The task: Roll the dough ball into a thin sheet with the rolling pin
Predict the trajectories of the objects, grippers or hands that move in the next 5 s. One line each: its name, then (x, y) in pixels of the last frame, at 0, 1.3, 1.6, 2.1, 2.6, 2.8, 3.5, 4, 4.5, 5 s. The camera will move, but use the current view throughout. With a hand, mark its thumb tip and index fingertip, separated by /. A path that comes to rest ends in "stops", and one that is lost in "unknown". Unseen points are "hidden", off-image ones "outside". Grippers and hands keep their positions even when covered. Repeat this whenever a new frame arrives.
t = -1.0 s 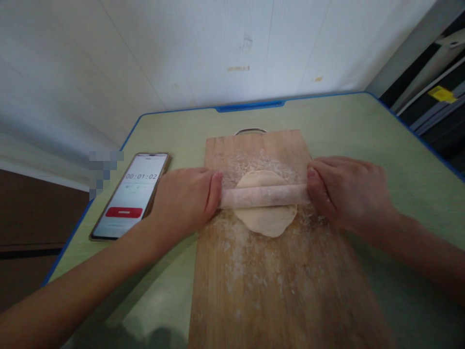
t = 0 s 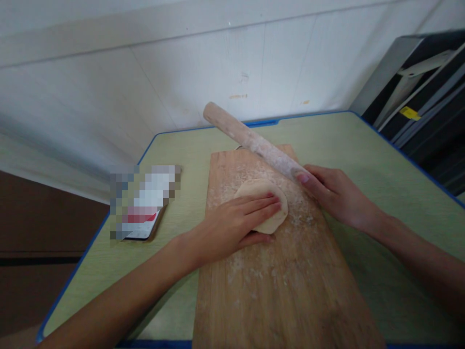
wooden rolling pin: (260, 147) (263, 142) (272, 134) (257, 179) (254, 183) (256, 183) (259, 185) (257, 183) (255, 183) (259, 182)
flattened round of dough: (262, 206) (223, 160) (250, 187) (253, 193) stops
left hand: (277, 244)/(282, 210) (209, 137)/(220, 148) (269, 204)/(274, 189) (216, 176)/(226, 168) (224, 179)/(226, 173) (228, 182)/(222, 184) (224, 172)/(220, 186) (223, 171)/(219, 187) (221, 170)/(222, 187) (222, 170)/(218, 185)
right hand: (291, 174)/(307, 194) (295, 170)/(307, 192) (301, 162)/(310, 190) (289, 188)/(307, 189) (276, 181)/(291, 183) (277, 180)/(290, 180) (286, 163)/(293, 178) (285, 166)/(294, 180) (287, 167)/(296, 183) (289, 164)/(291, 178)

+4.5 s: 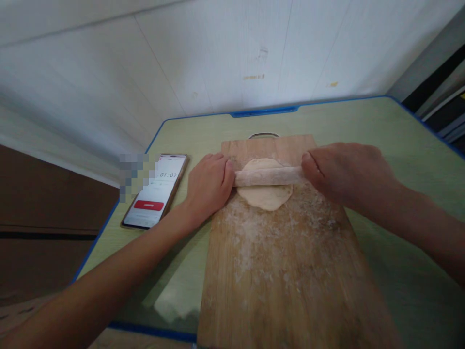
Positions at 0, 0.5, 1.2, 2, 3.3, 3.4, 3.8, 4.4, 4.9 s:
left hand: (231, 161)/(231, 179) (232, 161)/(227, 177) (234, 163)/(228, 182) (236, 163)/(229, 178) (239, 170)/(232, 185) (241, 170)/(229, 189) (250, 164)/(231, 179) (247, 162)/(226, 179) (243, 163)/(226, 183)
right hand: (307, 160)/(314, 178) (310, 156)/(309, 172) (307, 156)/(313, 175) (306, 159)/(310, 175) (303, 169)/(314, 185) (301, 170)/(320, 185) (291, 163)/(318, 179) (298, 165)/(322, 180) (305, 167)/(321, 188)

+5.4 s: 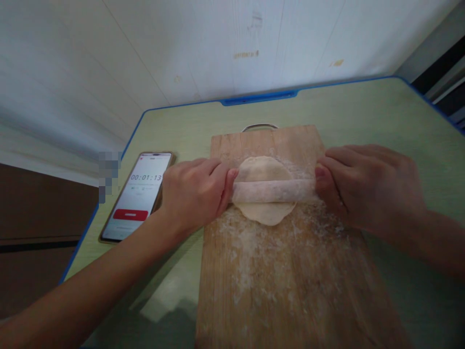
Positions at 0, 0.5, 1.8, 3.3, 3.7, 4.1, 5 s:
wooden rolling pin: (273, 191) (272, 184) (269, 186) (267, 180) (267, 179) (270, 185) (268, 173)
left hand: (234, 171)/(222, 187) (237, 163)/(219, 186) (226, 154)/(219, 177) (225, 156)/(218, 182) (225, 156)/(219, 180) (226, 163)/(217, 182) (233, 160)/(237, 147)
right hand: (316, 170)/(325, 194) (309, 163)/(326, 185) (316, 162)/(325, 179) (312, 159)/(318, 177) (309, 157)/(316, 175) (315, 167)/(312, 174) (283, 152)/(274, 135)

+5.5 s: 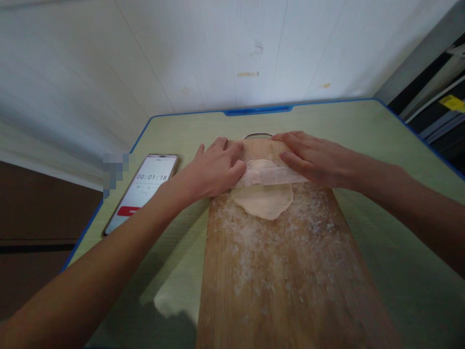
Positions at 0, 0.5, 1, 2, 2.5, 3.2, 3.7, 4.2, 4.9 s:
wooden rolling pin: (266, 175) (265, 172) (263, 168) (266, 185) (266, 179) (264, 169) (266, 181) (270, 185) (272, 188)
left hand: (238, 161)/(241, 154) (236, 157)/(239, 147) (232, 140)/(232, 144) (238, 175)/(235, 176) (239, 166)/(236, 170) (235, 147)/(233, 154) (239, 161)/(239, 160) (236, 171)/(240, 165) (242, 180)/(236, 159)
right hand: (279, 154)/(270, 142) (282, 144)/(276, 143) (284, 131)/(284, 132) (291, 169)/(292, 174) (288, 163)/(286, 159) (284, 145)/(281, 147) (293, 173)/(283, 157) (312, 182)/(293, 166) (307, 193)/(296, 163)

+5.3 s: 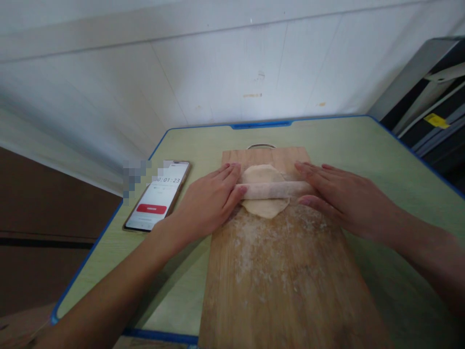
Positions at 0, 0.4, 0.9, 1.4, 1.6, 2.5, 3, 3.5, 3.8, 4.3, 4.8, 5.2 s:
wooden rolling pin: (272, 190) (270, 190) (271, 189) (269, 184) (269, 190) (267, 188) (270, 190) (275, 202) (272, 191) (274, 203) (276, 207) (276, 213)
left hand: (244, 182)/(242, 168) (244, 185)/(239, 171) (246, 182)/(246, 168) (250, 168)/(252, 159) (250, 170)/(251, 156) (251, 168)/(248, 153) (253, 174)/(249, 158) (256, 183)/(250, 166) (254, 177)/(250, 167) (253, 186)/(250, 171) (258, 191)/(248, 173) (252, 228)/(257, 187)
right hand: (298, 192)/(291, 168) (297, 198)/(294, 169) (303, 184)/(288, 167) (284, 169)/(279, 153) (284, 171)/(283, 154) (291, 188)/(287, 160) (290, 197)/(291, 169) (291, 206)/(293, 175) (289, 197)/(294, 173) (291, 208)/(297, 175) (293, 212)/(298, 179) (304, 217)/(301, 199)

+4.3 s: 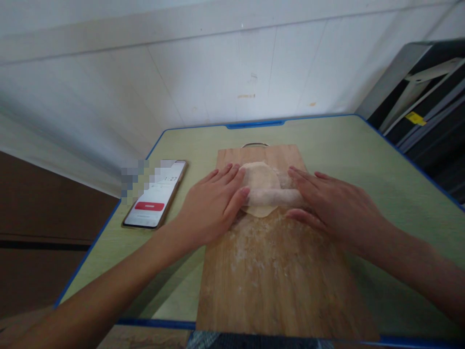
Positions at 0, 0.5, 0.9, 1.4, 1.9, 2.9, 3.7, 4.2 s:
wooden rolling pin: (267, 198) (269, 201) (267, 206) (304, 130) (289, 149) (311, 122) (268, 197) (269, 203)
flattened round of dough: (259, 189) (259, 189) (259, 189) (255, 187) (256, 182) (265, 214) stops
left hand: (246, 182)/(244, 168) (251, 186)/(242, 170) (244, 220)/(250, 183) (279, 219)/(277, 184) (268, 203)/(269, 191) (274, 159)/(267, 137) (299, 304)/(308, 229) (260, 186)/(251, 163)
right hand: (281, 201)/(288, 171) (284, 205)/(289, 175) (293, 209)/(292, 194) (327, 175)/(333, 182) (322, 184)/(325, 184) (333, 173)/(339, 179) (306, 208)/(316, 206) (292, 203)/(284, 170)

